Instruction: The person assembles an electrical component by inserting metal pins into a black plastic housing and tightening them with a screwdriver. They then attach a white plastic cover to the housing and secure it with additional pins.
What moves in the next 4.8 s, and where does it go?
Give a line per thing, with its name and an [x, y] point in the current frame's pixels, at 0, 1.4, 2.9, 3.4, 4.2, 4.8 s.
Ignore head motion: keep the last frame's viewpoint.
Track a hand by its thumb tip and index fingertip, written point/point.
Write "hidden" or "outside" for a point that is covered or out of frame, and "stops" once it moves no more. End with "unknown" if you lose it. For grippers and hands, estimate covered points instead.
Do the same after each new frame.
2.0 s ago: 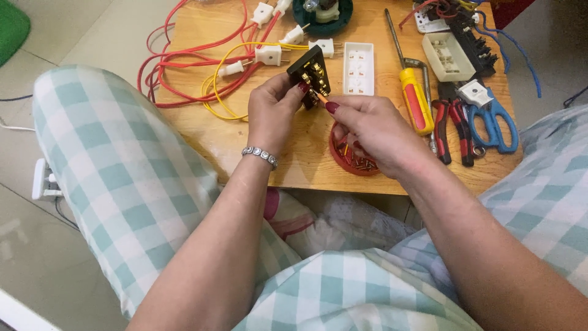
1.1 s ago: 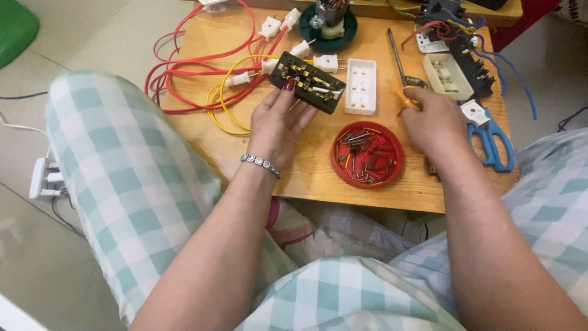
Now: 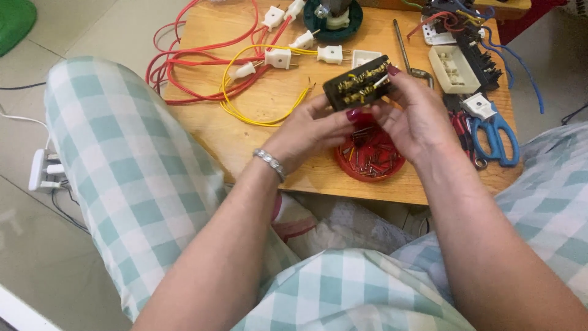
black plastic socket housing: [358, 84] [309, 97] [307, 93] [308, 85] [304, 75] [302, 71]
white socket cover: [366, 58] [366, 78] [324, 87] [325, 82] stops
left hand: [358, 116]/[351, 101] [302, 92]/[305, 94] [303, 85]/[308, 73] [305, 81]/[309, 67] [330, 77]/[314, 64] [321, 72]/[314, 62]
right hand: [392, 67]/[394, 73] [361, 106]/[370, 95] [347, 98]/[338, 82] [347, 98]/[341, 79] [344, 87]/[350, 80] [341, 90]/[348, 85]

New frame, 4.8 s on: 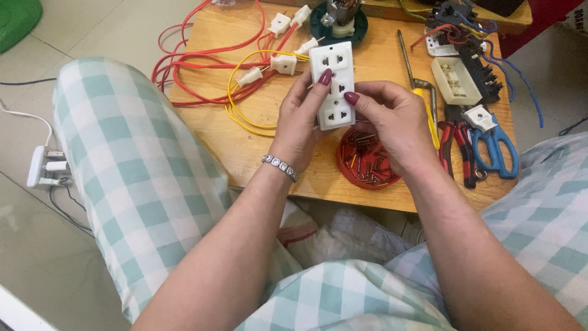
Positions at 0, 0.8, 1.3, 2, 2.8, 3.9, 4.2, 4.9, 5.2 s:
black plastic socket housing: [310, 73] [308, 67] [312, 73] hidden hidden [320, 78] [321, 77] [324, 75] [312, 77]
white socket cover: [334, 85] [332, 82] [334, 82] [342, 85] [334, 82] [340, 83] [341, 82] [347, 79] [345, 79]
left hand: [330, 75]/[321, 64] [327, 81]/[322, 61] [334, 85]/[325, 63] [337, 87]/[334, 65] [336, 91]/[332, 71] [343, 96]/[331, 65] [340, 92]/[332, 71] [343, 100]/[331, 64] [344, 101]/[331, 62]
right hand: [349, 93]/[355, 88] [353, 96]/[351, 88] [355, 92]/[356, 88] [355, 90]/[353, 81] [347, 104]/[342, 85] [354, 108]/[350, 88] [355, 106]/[350, 90] [351, 106]/[350, 82] [352, 105]/[350, 82]

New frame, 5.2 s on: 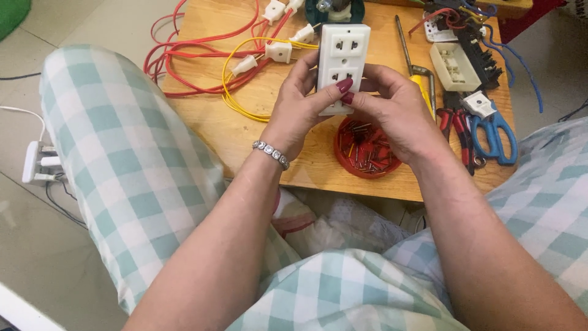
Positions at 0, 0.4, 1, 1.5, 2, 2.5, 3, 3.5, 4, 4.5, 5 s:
black plastic socket housing: [309, 67] [295, 69] [298, 76] [299, 78] [301, 78] [302, 79] [317, 78] [329, 74] [322, 75] [326, 74] [328, 74]
white socket cover: [343, 69] [316, 73] [318, 81] [319, 82] [321, 84] [322, 86] [336, 88] [348, 85] [342, 84] [346, 85] [348, 86]
left hand: [341, 92]/[328, 52] [321, 80]/[303, 62] [322, 89]/[303, 74] [323, 91]/[304, 75] [327, 91]/[305, 76] [329, 93]/[305, 79] [343, 98]/[322, 75] [346, 105]/[340, 75] [340, 97]/[335, 75] [346, 99]/[338, 77] [347, 101]/[340, 76]
right hand: [350, 95]/[348, 72] [398, 108]/[390, 104] [394, 131]/[382, 128] [386, 155]/[384, 151] [380, 138]/[385, 137] [375, 135]/[379, 133] [371, 94]/[364, 84] [365, 80]/[371, 74] [370, 70]/[375, 72] [365, 79]/[369, 79] [364, 81]/[370, 80]

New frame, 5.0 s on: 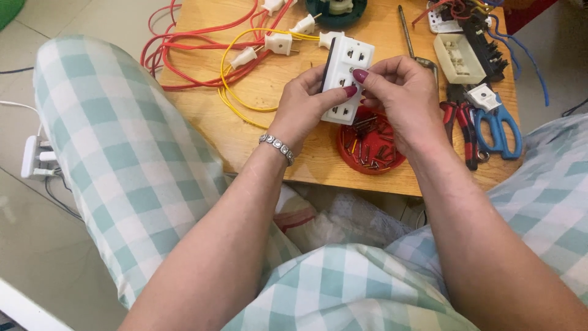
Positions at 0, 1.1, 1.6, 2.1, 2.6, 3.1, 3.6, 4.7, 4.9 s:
black plastic socket housing: [327, 68] [294, 69] stops
white socket cover: [347, 80] [313, 74] stops
small metal screw: [351, 70] [315, 61] stops
left hand: [347, 95]/[340, 70] [318, 81]/[309, 70] [327, 78]/[301, 72] [328, 78]/[302, 72] [320, 82]/[312, 72] [326, 78]/[302, 72] [325, 75]/[302, 75] [318, 72]/[303, 74] [313, 80]/[314, 76]
right hand: [363, 75]/[370, 74] [395, 141]/[388, 140] [377, 162]/[383, 154] [391, 157]/[376, 153] [394, 130]/[390, 120] [374, 149]/[378, 149] [383, 131]/[384, 127] [382, 125]/[386, 126] [380, 112]/[376, 102]

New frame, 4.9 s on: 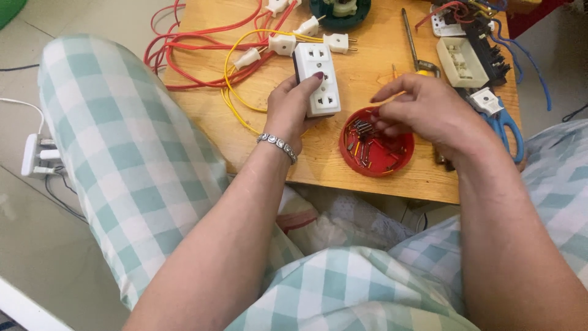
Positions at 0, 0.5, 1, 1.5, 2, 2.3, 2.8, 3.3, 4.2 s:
black plastic socket housing: [297, 71] [300, 72] [300, 72] [305, 66] [323, 65] stops
white socket cover: [318, 78] [320, 80] [321, 80] [326, 74] [344, 74] [346, 76] [341, 75] [344, 75] [344, 79]
small metal screw: [319, 65] [321, 66] [323, 67] [327, 60] [348, 62] [350, 64] [342, 61] [346, 63] [346, 67]
small metal screw: hidden hidden hidden [350, 99] [348, 95] [347, 93] [345, 89] [346, 90] hidden
left hand: [316, 80]/[317, 77] [319, 81]/[318, 78] [320, 82]/[319, 77] [325, 76]/[325, 70] [341, 82]/[336, 66] [342, 81]/[339, 71] [334, 77]/[338, 71] [344, 74]/[330, 72] [345, 80]/[331, 77]
right hand: [383, 113]/[378, 103] [391, 132]/[381, 122] [385, 109]/[374, 108] [364, 94]/[362, 81] [360, 95]/[362, 84] [357, 95]/[365, 86] [359, 90]/[365, 89] [356, 93]/[367, 89] [351, 97]/[363, 94]

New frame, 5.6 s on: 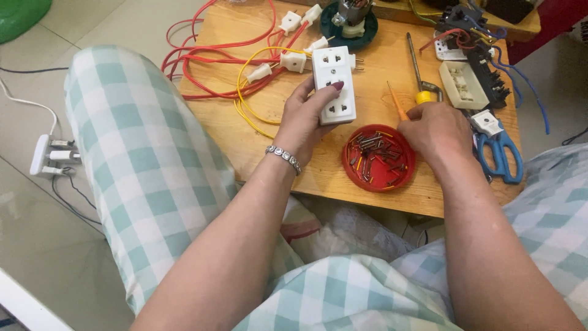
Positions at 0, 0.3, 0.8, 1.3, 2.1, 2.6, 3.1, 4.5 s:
black plastic socket housing: [314, 78] [310, 76] [302, 73] [306, 76] [312, 74] [312, 72] stops
white socket cover: [334, 85] [332, 85] [323, 79] [326, 83] [331, 81] [331, 79] [333, 80] [328, 77]
small orange screwdriver: [401, 110] [403, 108] [406, 97] [405, 76] [392, 82] [392, 80] [393, 83] [391, 88]
left hand: [342, 84]/[321, 77] [341, 86]/[318, 80] [334, 83]/[306, 72] [330, 92]/[319, 77] [336, 94]/[319, 69] [337, 92]/[319, 69] [337, 93]/[319, 69] [330, 92]/[313, 65]
right hand: [400, 125]/[411, 118] [404, 126]/[414, 118] [412, 114]/[413, 102] [421, 84]/[409, 71] [404, 83]/[398, 76] [406, 82]/[398, 74] [407, 83]/[398, 76] [394, 107]/[402, 85]

